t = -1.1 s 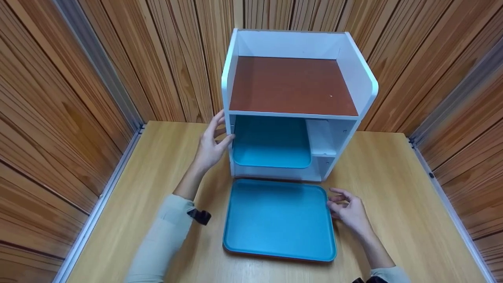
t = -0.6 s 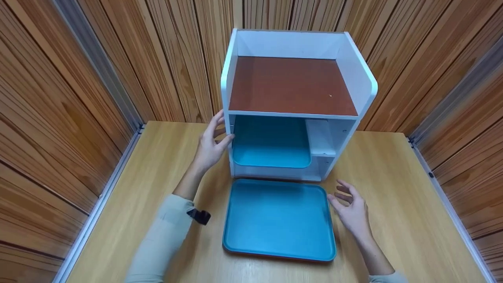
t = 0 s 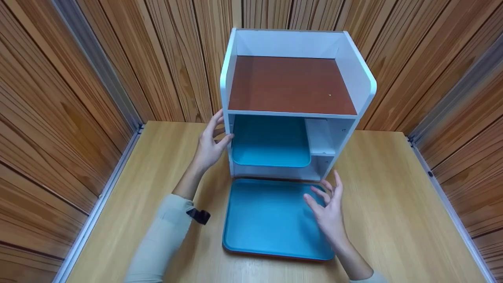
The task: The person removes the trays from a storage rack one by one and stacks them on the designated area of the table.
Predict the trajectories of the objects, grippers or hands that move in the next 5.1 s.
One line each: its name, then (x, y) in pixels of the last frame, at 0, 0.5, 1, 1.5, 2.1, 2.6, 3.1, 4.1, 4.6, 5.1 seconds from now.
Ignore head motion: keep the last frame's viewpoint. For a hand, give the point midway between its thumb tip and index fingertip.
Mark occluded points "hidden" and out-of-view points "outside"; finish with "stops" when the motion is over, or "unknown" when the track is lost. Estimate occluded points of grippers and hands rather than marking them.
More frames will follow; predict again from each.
teal plastic tray: (270, 138) (270, 138) (270, 138) (270, 138) (273, 139) (278, 141) (284, 145) (287, 151) (291, 156) (299, 161)
right hand: (325, 182) (305, 175) (292, 165) (286, 155) (293, 155) (304, 157) (315, 162) (327, 172) (337, 174) (348, 177)

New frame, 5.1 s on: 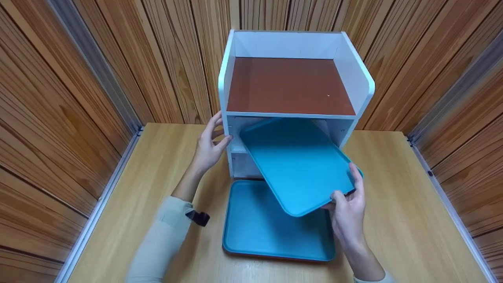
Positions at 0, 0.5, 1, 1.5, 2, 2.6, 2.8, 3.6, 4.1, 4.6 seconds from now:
teal plastic tray: (298, 162) (304, 167) (303, 172) (302, 175) (306, 183) (302, 197) (296, 203) (286, 217) (281, 219) (282, 217)
right hand: (348, 178) (356, 178) (360, 177) (367, 172) (371, 176) (360, 182) (353, 185) (337, 195) (329, 197) (332, 195)

